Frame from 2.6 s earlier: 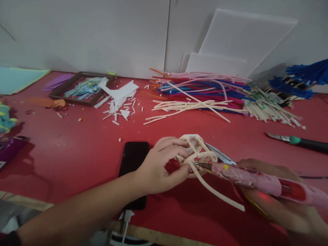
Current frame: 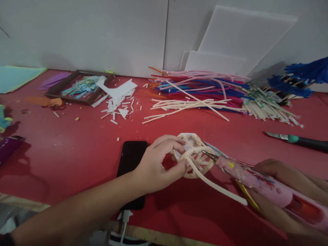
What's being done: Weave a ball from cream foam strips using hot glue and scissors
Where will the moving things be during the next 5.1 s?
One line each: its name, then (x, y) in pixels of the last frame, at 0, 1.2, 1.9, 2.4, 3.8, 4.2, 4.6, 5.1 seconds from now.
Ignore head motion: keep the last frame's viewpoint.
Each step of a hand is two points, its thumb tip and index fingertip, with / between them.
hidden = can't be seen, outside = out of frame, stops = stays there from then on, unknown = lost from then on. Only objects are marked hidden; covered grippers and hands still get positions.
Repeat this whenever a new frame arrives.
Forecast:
cream woven foam-strip ball: (193, 156) (191, 153) (193, 155) (188, 149) (190, 150) (189, 150) (188, 152) (188, 153)
pink hot glue gun: (264, 187) (283, 139) (259, 133) (245, 135) stops
left hand: (186, 160)/(184, 157) (183, 154)/(181, 152) (187, 159)/(183, 155) (187, 158)/(184, 158) (190, 164)/(189, 158) (188, 164)/(195, 154) (186, 168)/(194, 155) (185, 162)/(186, 159)
right hand: (252, 178)/(251, 180) (259, 157)/(266, 160) (248, 138)/(257, 146) (227, 181)/(223, 168) (213, 156)/(213, 161) (212, 156)/(210, 162) (209, 159)/(207, 163) (202, 162)/(201, 162)

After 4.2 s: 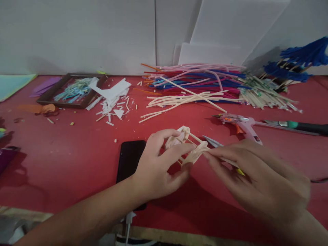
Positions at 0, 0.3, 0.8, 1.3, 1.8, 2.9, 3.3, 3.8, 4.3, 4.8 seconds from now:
cream woven foam-strip ball: (187, 146) (187, 148) (187, 149) (186, 149) (184, 149) (181, 153) (189, 167) (183, 155) (183, 156) (184, 161)
left hand: (187, 161)/(193, 149) (185, 164)/(192, 151) (184, 158)/(185, 156) (184, 156)/(185, 152) (187, 158)/(188, 155) (189, 162)/(192, 161) (176, 145)/(179, 135) (181, 150)/(181, 136) (186, 157)/(185, 151) (189, 163)/(186, 161)
right hand: (211, 151)/(209, 156) (208, 153)/(206, 158) (201, 157)/(200, 157) (203, 156)/(201, 162) (201, 157)/(198, 164) (197, 159)/(194, 160) (196, 151)/(199, 158) (198, 147)/(197, 153) (200, 156)/(199, 155) (198, 160)/(197, 163)

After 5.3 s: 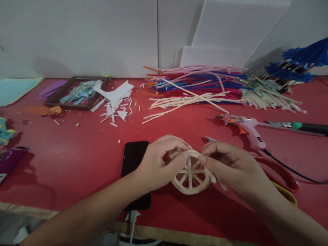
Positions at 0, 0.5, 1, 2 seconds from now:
cream woven foam-strip ball: (190, 172) (190, 180) stops
left hand: (187, 153)/(190, 156) (190, 161)/(189, 161) (188, 162)/(188, 163) (189, 162)/(186, 163)
right hand: (196, 155)/(200, 162) (193, 161)/(193, 164) (196, 157)/(197, 159) (220, 180)/(212, 188)

